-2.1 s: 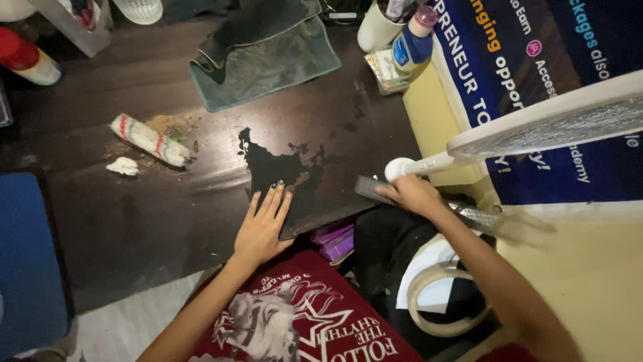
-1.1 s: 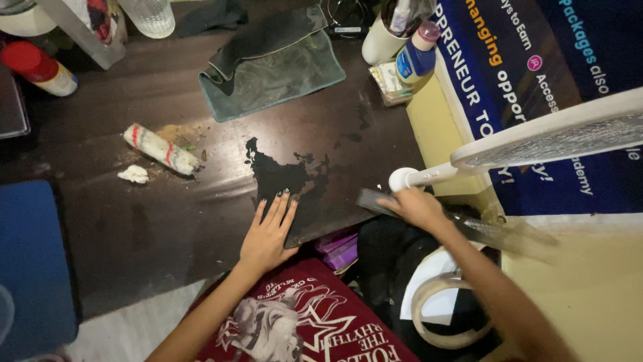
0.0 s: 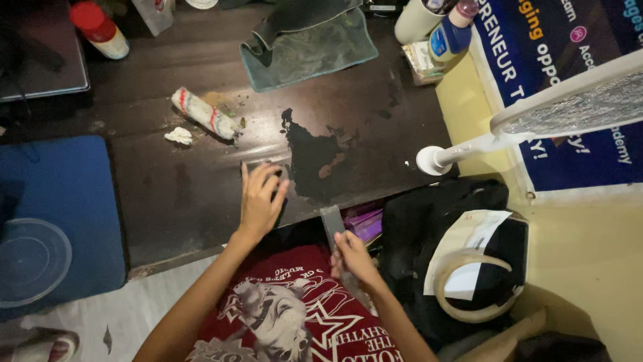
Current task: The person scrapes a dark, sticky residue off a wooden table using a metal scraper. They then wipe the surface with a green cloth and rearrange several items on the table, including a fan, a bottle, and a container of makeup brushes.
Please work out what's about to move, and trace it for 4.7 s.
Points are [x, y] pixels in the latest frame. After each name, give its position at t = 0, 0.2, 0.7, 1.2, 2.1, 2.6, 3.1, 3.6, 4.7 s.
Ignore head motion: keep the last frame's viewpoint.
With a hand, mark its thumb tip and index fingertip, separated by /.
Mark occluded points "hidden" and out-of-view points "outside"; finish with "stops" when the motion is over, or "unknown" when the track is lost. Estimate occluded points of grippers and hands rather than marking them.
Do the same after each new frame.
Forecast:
long flat metal scraper: [348, 269] [342, 271] [351, 264] [354, 261] [365, 250] [356, 243] [371, 232] [480, 178] [452, 188]
left hand: [285, 184]/[279, 182] [288, 191]/[282, 187] [288, 192]/[285, 183] [293, 190]/[290, 180] [319, 192]/[315, 184] [329, 173]/[334, 161] [309, 179]/[301, 176] [278, 190]/[267, 188] [356, 160]/[352, 131]
right hand: [336, 233]/[336, 246] [333, 228]/[332, 242] [342, 223]/[338, 235] [351, 217]/[346, 230] [358, 216]/[357, 228] [345, 207]/[344, 218] [361, 198]/[362, 205] [402, 149]/[412, 163] [391, 146]/[399, 161]

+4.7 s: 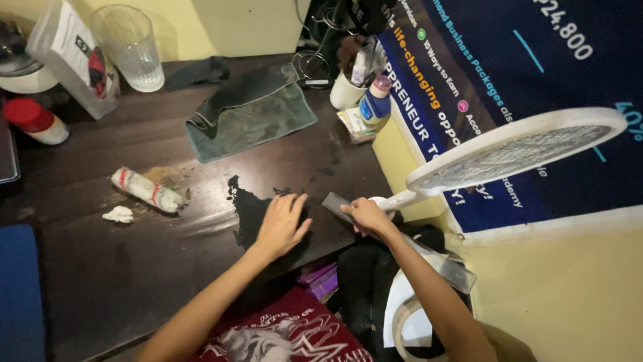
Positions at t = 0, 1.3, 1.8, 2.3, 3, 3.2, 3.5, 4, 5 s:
long flat metal scraper: [400, 241] [376, 295] [361, 271] [330, 255] [433, 184] [409, 172] [410, 170] [364, 222] outside
white racket-shaped fan on a stand: [492, 159] [494, 167] [458, 81] outside [33, 43] [39, 45] [61, 63] stops
left hand: [309, 221]/[303, 196] [382, 222]/[386, 184] [373, 171]/[375, 161] [135, 73]/[122, 60] [106, 90]/[81, 71] [106, 105]/[54, 76] [132, 191]/[91, 171] [263, 214]/[258, 215] outside
right hand: [342, 207]/[351, 220] [334, 252]/[342, 246] [344, 266]/[346, 266] [328, 229]/[330, 222] [353, 171]/[377, 171] [346, 163]/[363, 160] [339, 167]/[358, 164] [321, 206]/[332, 194] outside

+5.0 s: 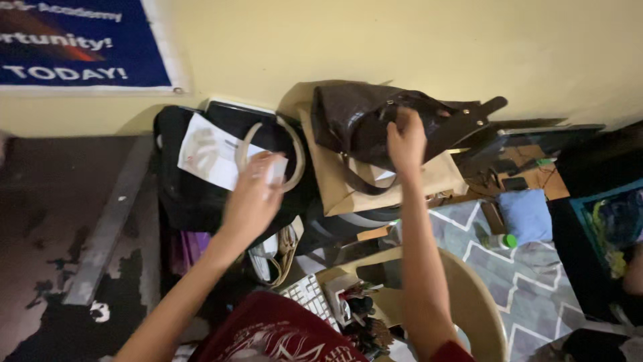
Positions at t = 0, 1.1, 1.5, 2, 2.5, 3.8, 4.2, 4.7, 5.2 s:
long flat metal scraper: [113, 216] [113, 216] [113, 216] [113, 216] [113, 216] outside outside [62, 232] [30, 215]
pink plastic packet: hidden hidden [527, 125] [553, 265] [500, 296] hidden hidden hidden hidden
left hand: [278, 180]/[276, 155] [365, 133]/[360, 105] [191, 174]/[190, 154] unknown
right hand: [397, 126]/[401, 112] [446, 115]/[450, 111] [563, 150]/[554, 151] [573, 272]/[541, 270] [441, 306]/[429, 310] [71, 267]/[11, 268] [39, 206]/[41, 163] [91, 216]/[111, 187] [75, 209]/[110, 185]

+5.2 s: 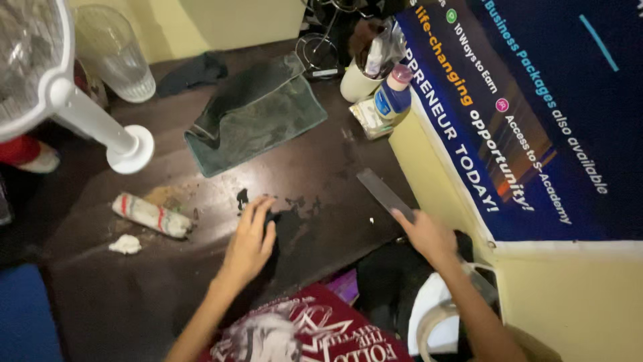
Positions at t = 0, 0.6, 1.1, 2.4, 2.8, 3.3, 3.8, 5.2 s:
long flat metal scraper: [422, 233] [413, 225] [433, 220] [415, 206] [423, 210] [401, 200] [450, 198] [410, 181]
left hand: [270, 228]/[268, 203] [261, 228]/[257, 205] [255, 232]/[254, 210] [354, 208]/[338, 164] [352, 204]/[337, 161] [350, 199]/[330, 147] [343, 203]/[324, 158] [343, 198]/[337, 135]
right hand: [392, 216]/[409, 223] [382, 206]/[399, 214] [402, 197]/[403, 186] [373, 173]/[383, 188] [376, 177]/[387, 191] [341, 160]/[354, 174] [387, 170]/[405, 180] [370, 156]/[378, 168]

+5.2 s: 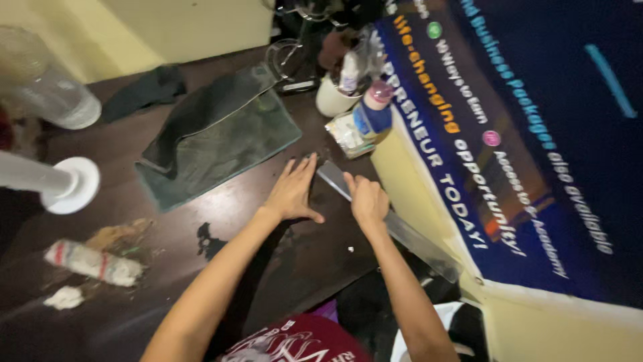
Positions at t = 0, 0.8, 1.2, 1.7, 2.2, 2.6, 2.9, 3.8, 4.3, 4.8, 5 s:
long flat metal scraper: [389, 219] [381, 220] [443, 222] [411, 259] [412, 248] [406, 275] [402, 256] [401, 256] [412, 262] [395, 253] [390, 259]
left hand: [318, 224]/[309, 154] [293, 209]/[294, 183] [287, 244]/[279, 216] [314, 251]/[297, 204] [314, 254]/[289, 199] [314, 255]/[297, 204] [316, 253]/[293, 198] [312, 250]/[291, 195] stops
right hand: [348, 175]/[357, 187] [343, 186]/[358, 198] [362, 204]/[384, 208] [354, 217]/[369, 228] [345, 215]/[361, 221] [351, 225]/[364, 236] [350, 215]/[363, 225] [352, 214]/[359, 220] [352, 212]/[353, 213] [348, 213]/[347, 213] [337, 214]/[338, 217]

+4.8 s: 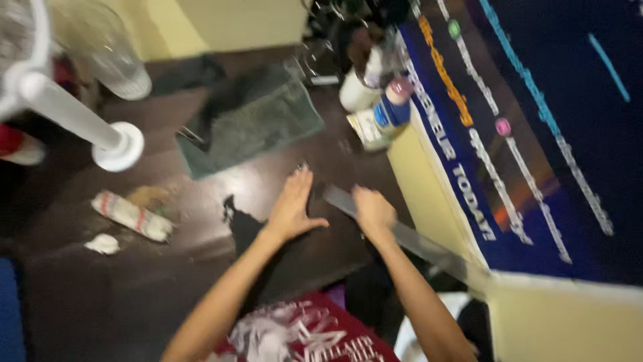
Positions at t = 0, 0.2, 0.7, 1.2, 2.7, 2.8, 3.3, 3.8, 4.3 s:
long flat metal scraper: [404, 235] [400, 241] [468, 257] [439, 257] [430, 255] [429, 250] [421, 245] [385, 230] [458, 260]
right hand: [361, 196]/[361, 197] [351, 196]/[352, 200] [390, 207]/[400, 221] [385, 208]/[392, 221] [379, 198]/[384, 214] [380, 199]/[384, 215] [380, 205]/[380, 210] [336, 194]/[334, 192] [381, 209]/[397, 218]

